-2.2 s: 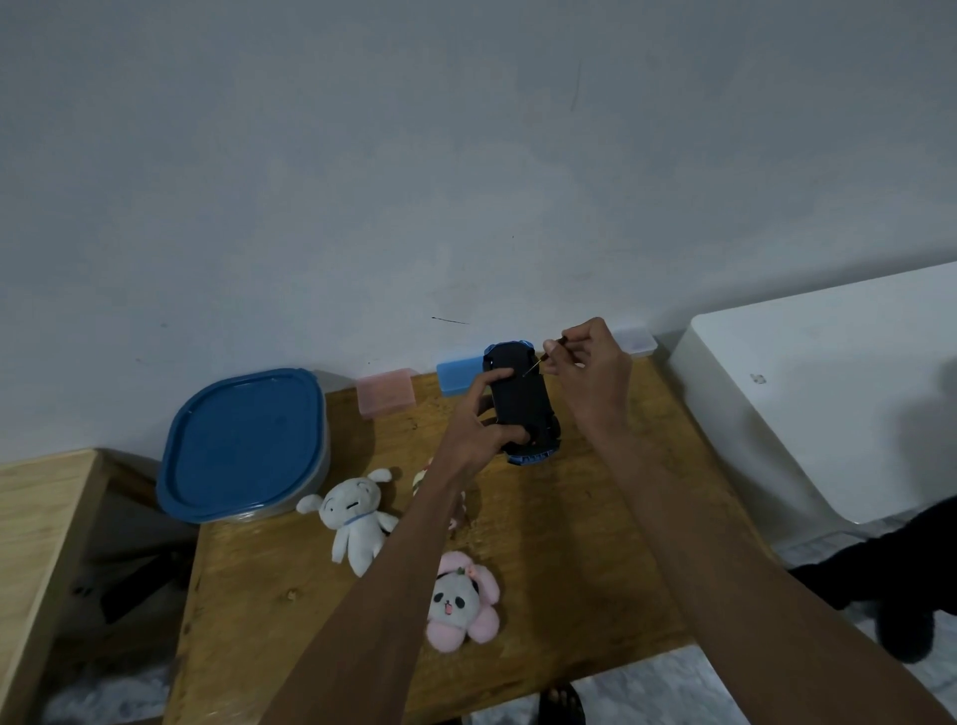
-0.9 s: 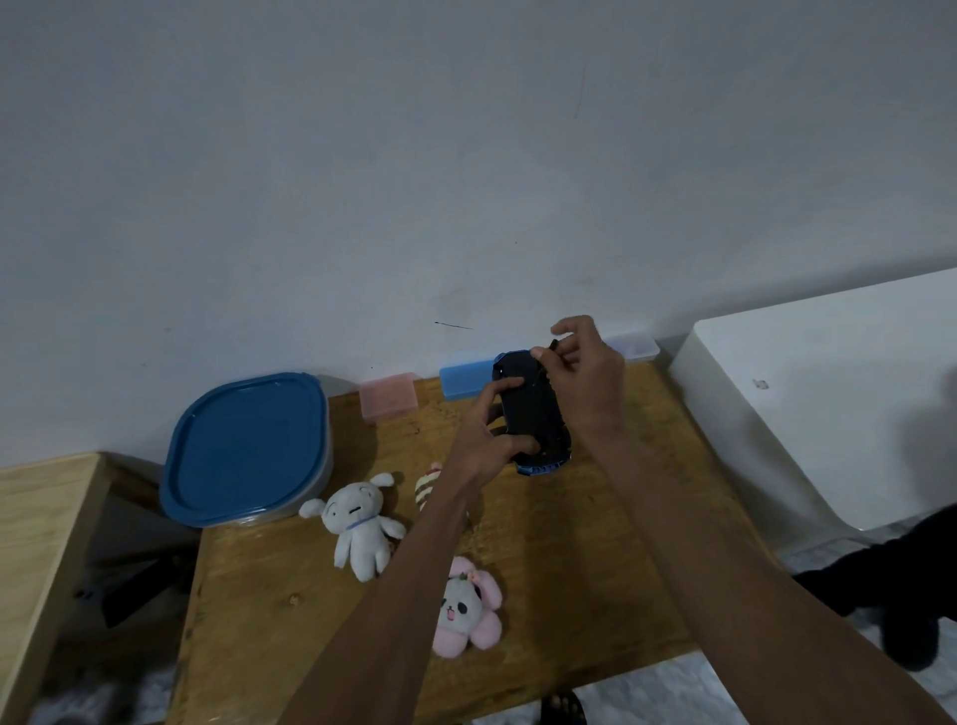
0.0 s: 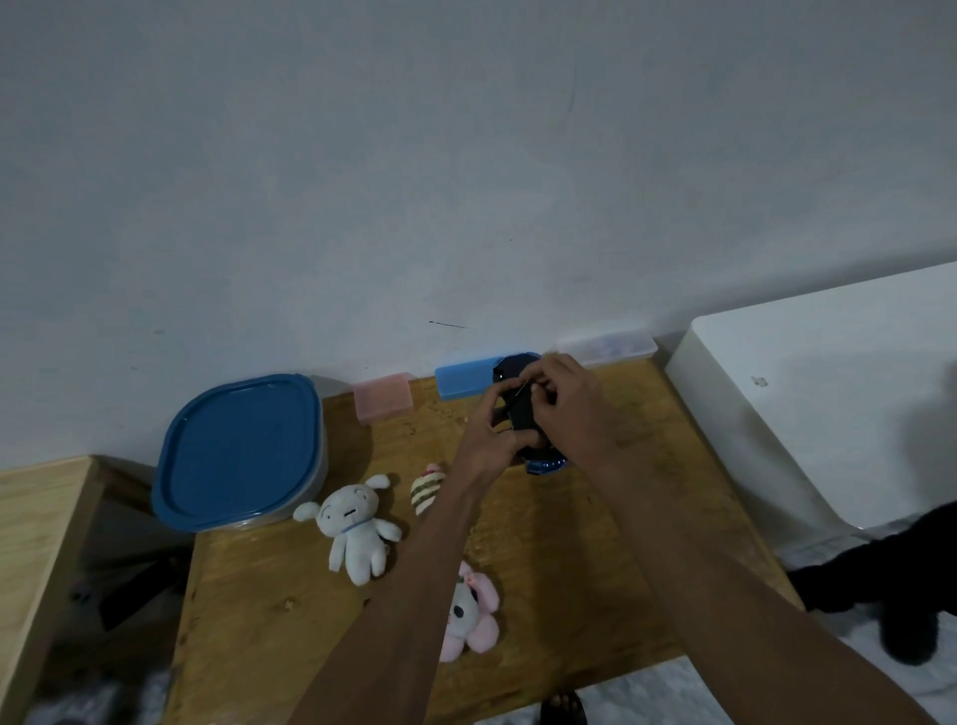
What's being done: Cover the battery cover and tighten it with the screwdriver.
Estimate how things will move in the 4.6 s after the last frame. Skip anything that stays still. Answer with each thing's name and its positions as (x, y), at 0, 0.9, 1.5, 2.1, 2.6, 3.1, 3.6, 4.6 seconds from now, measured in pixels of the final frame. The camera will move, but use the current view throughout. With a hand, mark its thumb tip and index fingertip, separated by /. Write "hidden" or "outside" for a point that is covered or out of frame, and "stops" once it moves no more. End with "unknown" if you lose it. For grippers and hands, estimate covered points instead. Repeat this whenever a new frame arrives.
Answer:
blue toy car: (528, 413) (523, 414) (519, 412) (514, 421) (519, 424) (522, 445) (538, 477) (538, 482)
small screwdriver: hidden hidden hidden (535, 380) (549, 368) (558, 380) (581, 403) (586, 425)
left hand: (541, 441)/(528, 384) (527, 442)/(512, 375) (514, 448)/(510, 377) (518, 451)/(504, 383) (519, 453)/(510, 388) (527, 449)/(486, 389) (555, 465)/(519, 419) (572, 490)/(549, 441)
right hand: (542, 388)/(527, 375) (519, 409)/(513, 394) (501, 408)/(515, 383) (546, 374)/(532, 379) (541, 367)/(539, 371) (556, 376)/(571, 360) (581, 400)/(594, 385) (595, 436)/(598, 431)

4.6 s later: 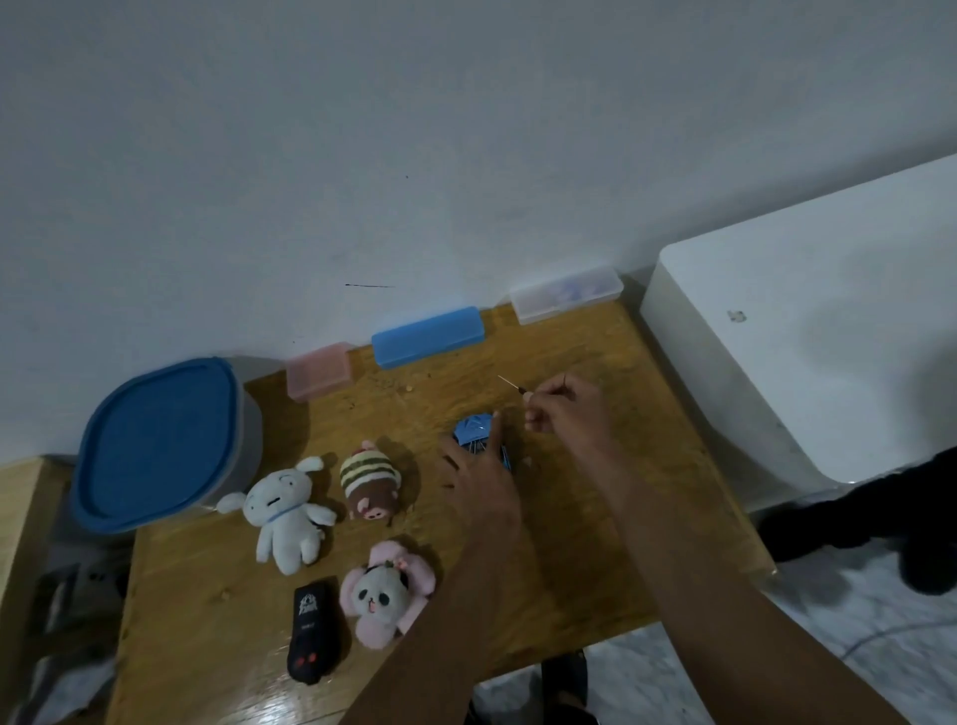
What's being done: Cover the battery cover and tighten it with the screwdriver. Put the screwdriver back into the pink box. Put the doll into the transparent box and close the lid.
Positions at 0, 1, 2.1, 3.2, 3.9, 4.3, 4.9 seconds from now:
blue toy car: (480, 453) (503, 453) stops
small screwdriver: (517, 389) (335, 372) (306, 336) (315, 380) stops
left hand: (519, 458)/(490, 407) (307, 392)/(293, 373) (296, 395)/(251, 352) (294, 393)/(251, 352) (298, 393)/(303, 375) (293, 401)/(302, 377) (97, 446)/(86, 429)
right hand: (531, 400)/(534, 395) (332, 375)/(328, 361) (311, 340)/(310, 324) (314, 347)/(315, 327) (328, 377)/(331, 359) (319, 365)/(326, 354) (192, 417)/(212, 390)

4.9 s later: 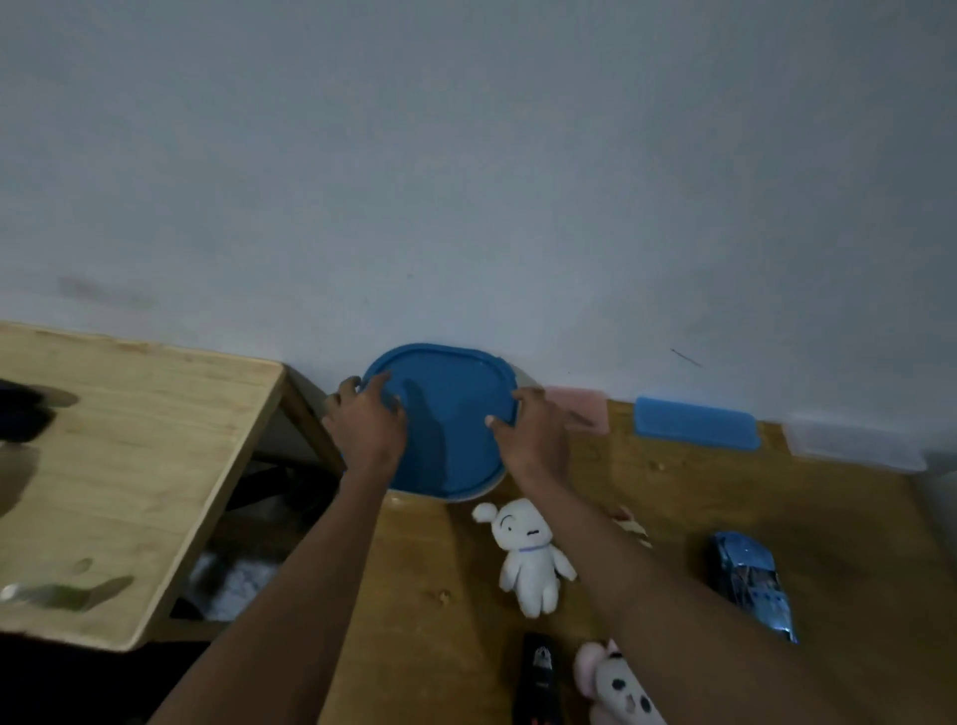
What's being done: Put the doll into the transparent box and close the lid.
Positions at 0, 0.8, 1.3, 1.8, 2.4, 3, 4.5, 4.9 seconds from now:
blue container lid: (440, 420) (427, 431) (388, 612) (393, 660) stops
white dog plush: (526, 552) (526, 552) (526, 552) (526, 552) (526, 552) (544, 533) (423, 397) (417, 400)
striped cake plush: (628, 526) (628, 526) (628, 526) (628, 526) (628, 526) (623, 548) (466, 400) (463, 401)
left hand: (393, 398)/(384, 375) (334, 435)/(344, 399) (277, 639)/(290, 586) (290, 686)/(308, 634) (511, 580)/(483, 525) (556, 562)/(550, 505) (411, 421)/(427, 384) (437, 428)/(425, 388)
right hand: (490, 412)/(510, 393) (500, 427)/(510, 391) (470, 597)/(477, 546) (467, 647)/(469, 599) (583, 571)/(593, 537) (627, 572)/(642, 520) (453, 409)/(479, 381) (475, 405)/(493, 373)

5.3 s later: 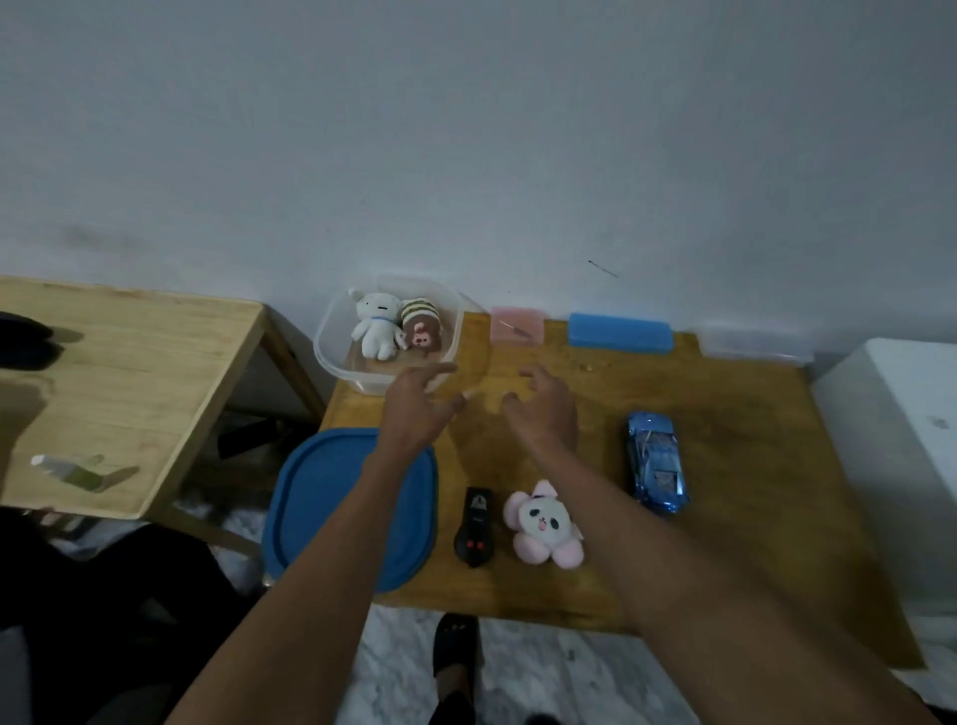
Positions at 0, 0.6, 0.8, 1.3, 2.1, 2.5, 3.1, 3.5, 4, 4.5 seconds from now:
blue container lid: (348, 511) (348, 511) (348, 511) (348, 511) (348, 511) (348, 511) (348, 511) (359, 511) (339, 439) (391, 331)
pink and white plush: (544, 525) (545, 527) (541, 522) (490, 401) (405, 332) (405, 348) (399, 346) (409, 350) (409, 350) hidden
black remote control: (476, 525) (483, 524) (482, 514) (446, 399) (367, 336) (371, 350) (364, 351) (364, 351) hidden hidden
left hand: (470, 398)/(457, 372) (505, 534)/(488, 482) (502, 515)/(487, 469) (457, 387)/(446, 357) (382, 343)/(377, 310) (382, 352)/(385, 336) (334, 373)/(319, 359) (327, 514)/(294, 491) (322, 450)/(261, 420) (375, 335)/(331, 302)
right hand: (506, 391)/(516, 369) (522, 518)/(540, 482) (526, 502)/(548, 477) (489, 367)/(499, 359) (391, 331)/(421, 300) (394, 355)/(421, 317) (386, 345)/(397, 331) (395, 480)/(412, 439) (375, 434)/(409, 361) (416, 343)/(459, 294)

